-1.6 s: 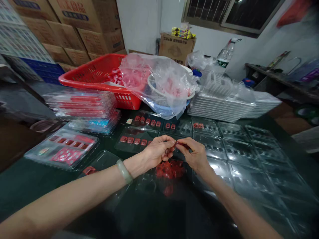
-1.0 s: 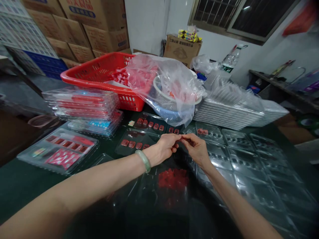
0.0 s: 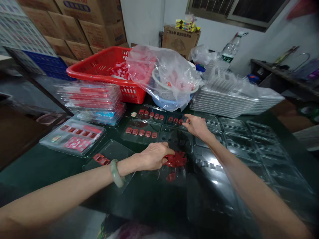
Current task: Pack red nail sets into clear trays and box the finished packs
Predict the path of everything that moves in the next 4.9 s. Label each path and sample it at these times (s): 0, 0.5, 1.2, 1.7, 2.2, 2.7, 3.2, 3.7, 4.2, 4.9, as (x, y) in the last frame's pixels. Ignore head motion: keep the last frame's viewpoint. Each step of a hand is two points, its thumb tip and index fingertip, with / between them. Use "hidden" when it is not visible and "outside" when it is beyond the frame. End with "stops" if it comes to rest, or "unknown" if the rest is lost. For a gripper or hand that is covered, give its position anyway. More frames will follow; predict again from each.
red nail piece: hidden (178, 141) (181, 143) (183, 144) (185, 141) (187, 123) stops
red nail piece: hidden hidden hidden hidden hidden hidden hidden (167, 149) (174, 147) (196, 122)
left hand: (166, 159)/(175, 157) (178, 146)/(180, 144) (179, 144)/(182, 149) (180, 143)/(182, 144) (188, 145)/(187, 144) (172, 143)/(172, 145) (165, 149)/(169, 148) (168, 149)/(169, 145) (174, 145)/(173, 143) (179, 142)/(179, 144)
right hand: (184, 124)/(184, 117) (179, 144)/(180, 142) (182, 144)/(182, 144) (184, 148)/(184, 149) (189, 146)/(186, 142) (189, 122)/(187, 122) (185, 122)/(185, 123) (183, 130)/(184, 121) (182, 147)/(179, 144) (195, 123)/(195, 121)

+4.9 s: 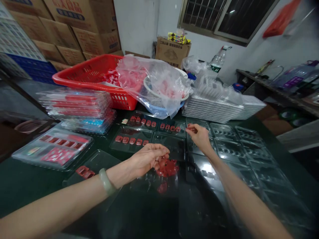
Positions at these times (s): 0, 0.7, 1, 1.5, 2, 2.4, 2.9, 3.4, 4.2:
red nail piece: (187, 129) (178, 128) (181, 129) stops
red nail piece: hidden hidden hidden hidden hidden (166, 157) (180, 152) (186, 161) (183, 157)
left hand: (169, 151)/(169, 153) (175, 128)/(174, 128) (178, 128)/(176, 129) (177, 130)/(178, 127) (163, 157)/(168, 157) (167, 160)/(167, 157) (182, 155)/(179, 151) (190, 165)/(185, 159) (186, 153)/(182, 151)
right hand: (186, 130)/(187, 128) (181, 129)/(182, 129) (183, 130)/(181, 130) (184, 131)/(183, 131) (179, 159)/(175, 157) (173, 162)/(170, 151) (182, 156)/(181, 150) (186, 165)/(187, 164) (186, 162)/(187, 157)

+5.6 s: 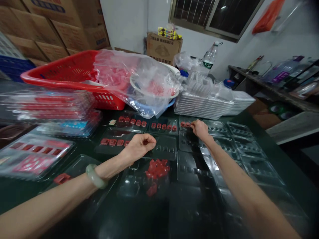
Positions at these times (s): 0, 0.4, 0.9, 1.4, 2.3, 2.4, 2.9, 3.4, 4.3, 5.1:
red nail piece: hidden (156, 165) (159, 163) (176, 154) (197, 124) stops
red nail piece: hidden hidden hidden hidden hidden hidden hidden (154, 166) (178, 167) (187, 157)
left hand: (156, 145)/(155, 145) (154, 171)/(160, 165) (161, 158)/(158, 160) (175, 151)/(174, 155) (166, 148)/(164, 149) (165, 147)/(163, 148) (156, 154)/(157, 153) (154, 167)/(156, 165) (173, 165)/(172, 161) (183, 150)/(179, 151)
right hand: (192, 125)/(191, 126) (181, 145)/(179, 140) (158, 172)/(156, 159) (180, 155)/(175, 150) (197, 124)/(196, 125) (197, 125)/(196, 125) (196, 126)/(198, 128) (176, 151)/(174, 142) (173, 167)/(176, 168) (183, 160)/(180, 157)

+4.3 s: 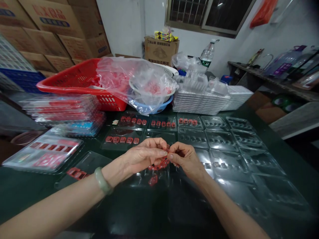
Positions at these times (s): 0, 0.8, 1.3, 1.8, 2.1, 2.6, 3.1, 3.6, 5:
red nail piece: (168, 150) (177, 146) (200, 121) (199, 124) stops
red nail piece: hidden hidden hidden hidden (156, 159) (149, 152) (145, 153) (147, 151) (144, 144)
left hand: (167, 153)/(167, 150) (179, 142)/(176, 143) (166, 139)/(164, 140) (156, 154)/(159, 152) (154, 161)/(158, 160) (151, 146)/(150, 153) (150, 151)/(144, 154) (148, 149)/(145, 147) (132, 144)/(130, 144)
right hand: (169, 155)/(172, 157) (179, 151)/(177, 149) (201, 121)/(199, 121) (202, 123)/(202, 119) (183, 141)/(181, 134) (153, 156)/(149, 148) (146, 159)/(143, 157) (149, 155)/(146, 153) (145, 143)/(146, 145)

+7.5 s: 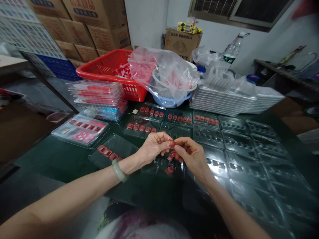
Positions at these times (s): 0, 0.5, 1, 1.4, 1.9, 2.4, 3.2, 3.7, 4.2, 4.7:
red nail piece: (172, 144) (172, 146) (173, 135) (168, 132) stops
red nail piece: hidden hidden hidden hidden hidden hidden (175, 148) (175, 155) (172, 161) (170, 158)
left hand: (175, 143)/(172, 142) (176, 144)/(171, 145) (158, 137)/(156, 136) (158, 139)/(156, 139) (158, 138)/(157, 139) (159, 140)/(159, 140) (174, 150)/(174, 152) (177, 155)/(176, 154) (173, 162)/(174, 161) (169, 160)/(171, 159)
right hand: (177, 146)/(176, 143) (175, 147)/(173, 145) (175, 135)/(174, 134) (170, 131)/(170, 130) (168, 133)/(169, 135) (167, 136)/(167, 131) (179, 148)/(176, 150) (175, 155)/(180, 155) (173, 162)/(174, 161) (172, 159)/(171, 160)

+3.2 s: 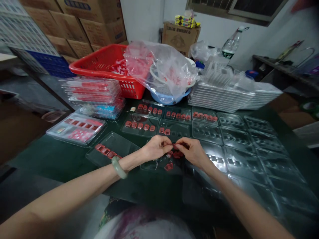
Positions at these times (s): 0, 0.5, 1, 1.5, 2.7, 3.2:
red nail piece: (174, 145) (173, 151) (171, 158) (169, 155) (172, 133) (170, 130)
left hand: (173, 147)/(173, 149) (176, 152)/(174, 151) (172, 159)/(173, 158) (168, 157)/(170, 156) (165, 133)/(167, 130) (165, 125)/(164, 126)
right hand: (178, 145)/(175, 147) (174, 152)/(179, 151) (172, 159)/(173, 158) (171, 156)/(170, 157) (173, 132)/(173, 134) (172, 132)/(172, 135)

